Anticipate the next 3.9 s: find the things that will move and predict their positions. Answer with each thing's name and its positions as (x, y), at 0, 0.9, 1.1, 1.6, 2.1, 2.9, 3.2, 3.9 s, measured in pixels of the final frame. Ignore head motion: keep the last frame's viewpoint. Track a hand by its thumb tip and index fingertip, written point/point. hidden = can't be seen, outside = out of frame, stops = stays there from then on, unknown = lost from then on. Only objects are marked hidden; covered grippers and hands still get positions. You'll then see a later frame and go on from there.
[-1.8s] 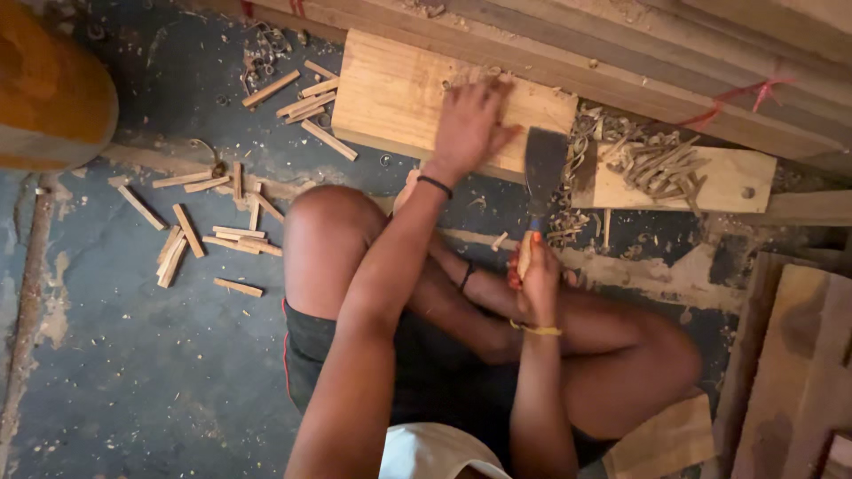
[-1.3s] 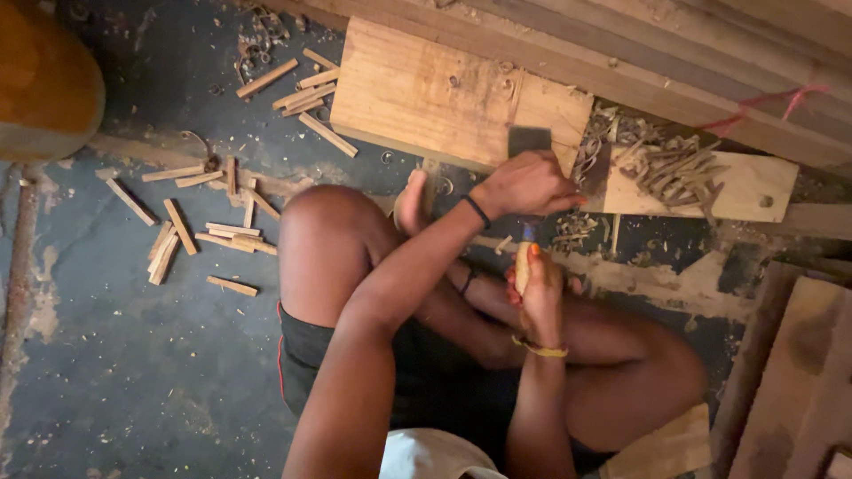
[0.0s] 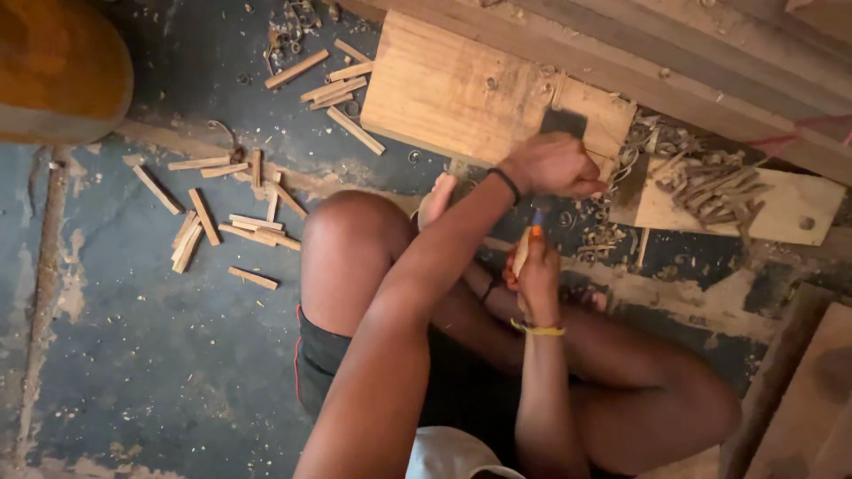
metal scraper with wooden handle: (547, 194) (541, 180) (549, 178) (549, 213) (547, 201) (541, 183) (575, 197) (562, 221)
thin wooden stick: (555, 92) (555, 92) (555, 92) (555, 92) (555, 92) hidden hidden (540, 123)
left hand: (600, 190)/(578, 186) (600, 171)/(569, 164) (606, 185)/(589, 179) (601, 211)/(583, 203) (599, 187)/(571, 185) (596, 166)/(576, 163) (555, 164)/(564, 136) (525, 144)/(519, 121)
right hand: (539, 228)/(515, 252) (537, 205)/(515, 226) (552, 210)/(525, 226) (555, 245)/(532, 261) (542, 228)/(525, 248) (538, 208)/(514, 226) (569, 226)/(537, 236) (551, 253)/(532, 269)

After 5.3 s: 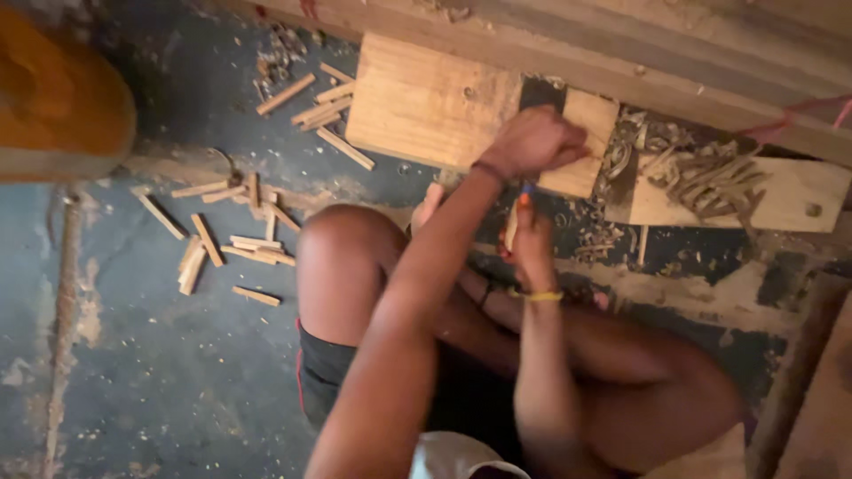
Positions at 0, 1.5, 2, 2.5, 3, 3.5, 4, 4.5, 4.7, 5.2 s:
metal scraper with wooden handle: (531, 166) (527, 174) (538, 180) (544, 187) (541, 176) (514, 162) (576, 202) (536, 195) (529, 188) (522, 183)
bunch of shaved wooden sticks: (710, 182) (710, 182) (727, 165) (737, 186) (734, 241) (666, 246) stops
left hand: (585, 154)/(564, 150) (749, 186)/(731, 174) (761, 173)/(761, 111) (762, 223)/(770, 170) (769, 255)/(787, 204) (770, 200)/(784, 148) (368, 299)/(370, 293) (137, 328)/(129, 327) (97, 307)/(90, 310) (119, 248)/(83, 242)
right hand: (526, 199)/(509, 226) (529, 219)/(511, 228) (539, 225)/(521, 239) (529, 222)/(515, 239) (525, 216)/(512, 230) (513, 209)/(500, 221) (552, 238)/(534, 247) (525, 226)/(513, 237) (519, 220)/(508, 232) (513, 217)/(502, 231)

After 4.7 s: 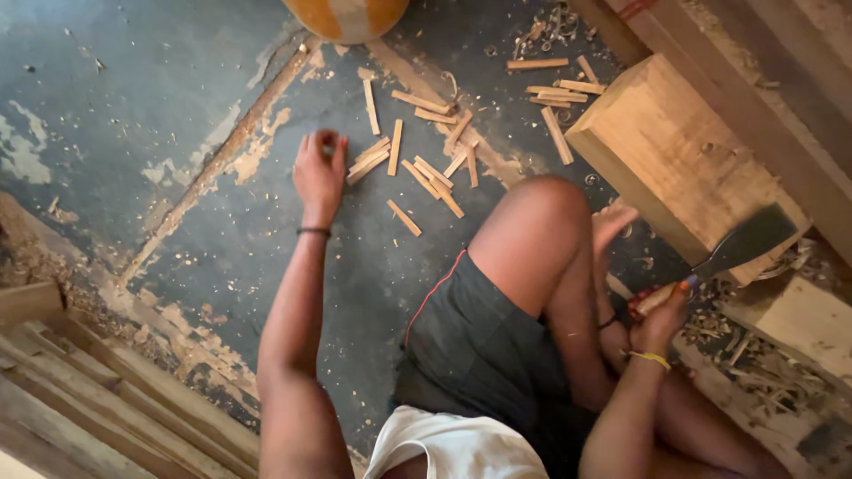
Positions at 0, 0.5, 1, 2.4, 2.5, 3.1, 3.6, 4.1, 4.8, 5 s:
metal scraper with wooden handle: (716, 262) (713, 255) (707, 260) (722, 269) (719, 269) (713, 271) (708, 271) (702, 273) (711, 285) (703, 287)
thin wooden stick: hidden hidden (354, 165) (813, 244) (814, 236) (793, 181) (809, 197) (780, 201) (785, 205) (799, 207)
left hand: (343, 140)/(335, 139) (366, 108)/(348, 86) (404, 134)/(391, 130) (780, 237)/(812, 234) (780, 233)/(807, 231) (755, 199)/(770, 194) (762, 213)/(784, 209) (722, 246)/(765, 210) (733, 227)/(780, 184) (753, 249)/(800, 192)
right hand: (689, 283)/(664, 288) (686, 278)/(659, 284) (679, 280)/(655, 285) (695, 293)/(666, 300) (690, 291)/(665, 298) (688, 294)/(661, 296) (681, 295)/(656, 296) (677, 296)/(650, 297) (683, 312)/(664, 312) (692, 319)/(663, 319)

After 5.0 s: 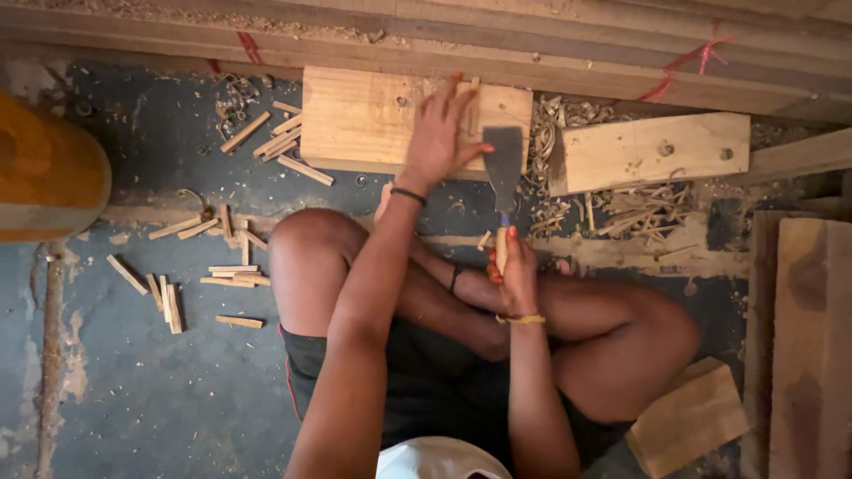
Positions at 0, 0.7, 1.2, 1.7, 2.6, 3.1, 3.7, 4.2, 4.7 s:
metal scraper with wooden handle: (503, 197) (501, 212) (500, 201) (505, 204) (491, 199) (487, 198) (490, 192) (511, 145) (532, 153)
thin wooden stick: (474, 104) (481, 95) (481, 95) (475, 103) (480, 85) stops
left hand: (491, 150)/(473, 89) (547, 222)/(525, 208) (503, 146)/(499, 129) (464, 135)/(455, 120) (537, 198)/(518, 190) (534, 185)/(517, 182) (534, 180)/(511, 171) (565, 121)/(546, 122) (532, 157)/(526, 139)
right hand: (514, 228)/(499, 244) (516, 241)/(496, 254) (512, 238)/(495, 252) (515, 240)/(494, 250) (503, 235)/(485, 246) (501, 236)/(480, 247) (493, 225)/(474, 243) (519, 171)/(499, 184) (541, 190)/(517, 204)

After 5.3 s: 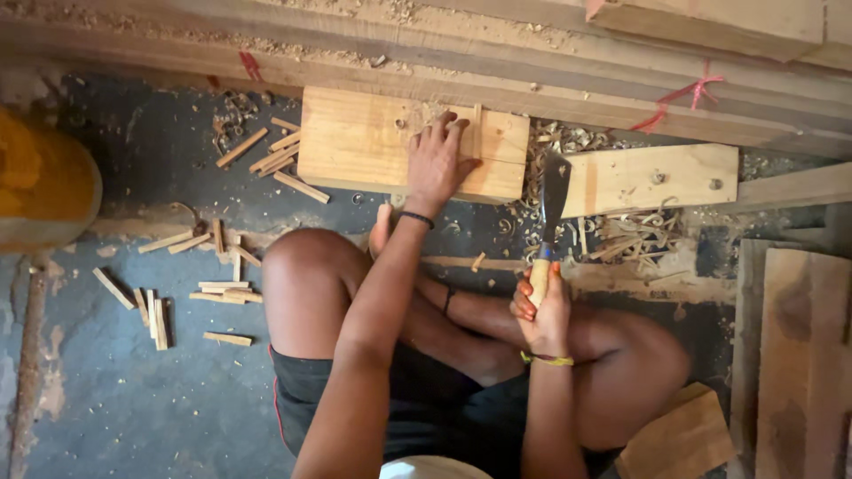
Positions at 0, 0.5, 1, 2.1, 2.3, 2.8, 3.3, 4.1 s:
metal scraper with wooden handle: (550, 226) (524, 232) (513, 230) (509, 227) (503, 225) (510, 222) (506, 217) (509, 187)
left hand: (478, 164)/(466, 120) (531, 200)/(523, 154) (551, 236)/(533, 231) (551, 225)/(522, 225) (548, 220)/(518, 218) (548, 208)/(531, 211) (549, 210)/(532, 208) (552, 174)/(537, 170)
right hand: (559, 265)/(530, 276) (535, 265)/(515, 278) (527, 263)/(506, 278) (525, 261)/(504, 277) (514, 260)/(494, 276) (523, 252)/(510, 275) (510, 249)/(495, 271) (511, 213)/(496, 239)

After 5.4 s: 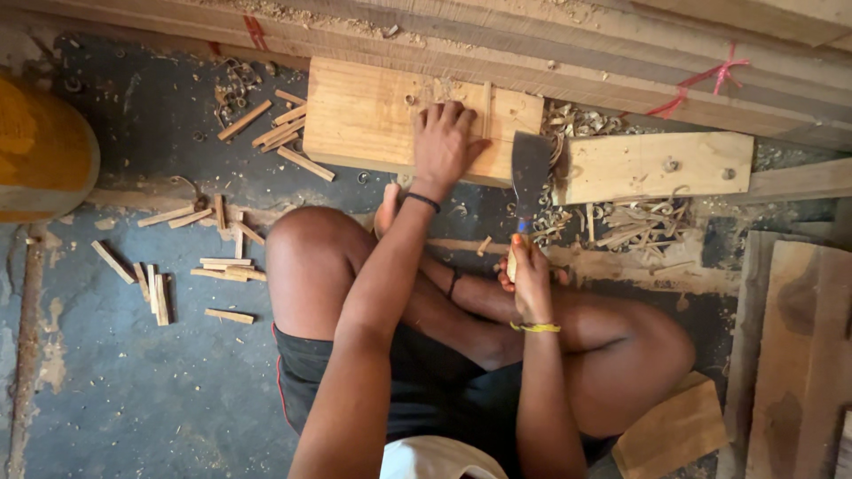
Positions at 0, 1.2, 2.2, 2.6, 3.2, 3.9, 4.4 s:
metal scraper with wooden handle: (526, 204) (511, 209) (514, 206) (510, 204) (516, 193) (517, 158) (558, 171)
thin wooden stick: (486, 110) (500, 96) stops
left hand: (488, 143)/(474, 115) (558, 208)/(525, 201) (551, 192)/(537, 191) (546, 193)/(533, 190) (551, 186)/(541, 181) (559, 144)/(547, 144) (551, 181)/(534, 172)
right hand: (517, 237)/(511, 251) (523, 246)/(505, 258) (522, 242)/(508, 262) (512, 240)/(496, 259) (513, 228)/(497, 241) (515, 185)/(501, 210) (565, 204)/(536, 218)

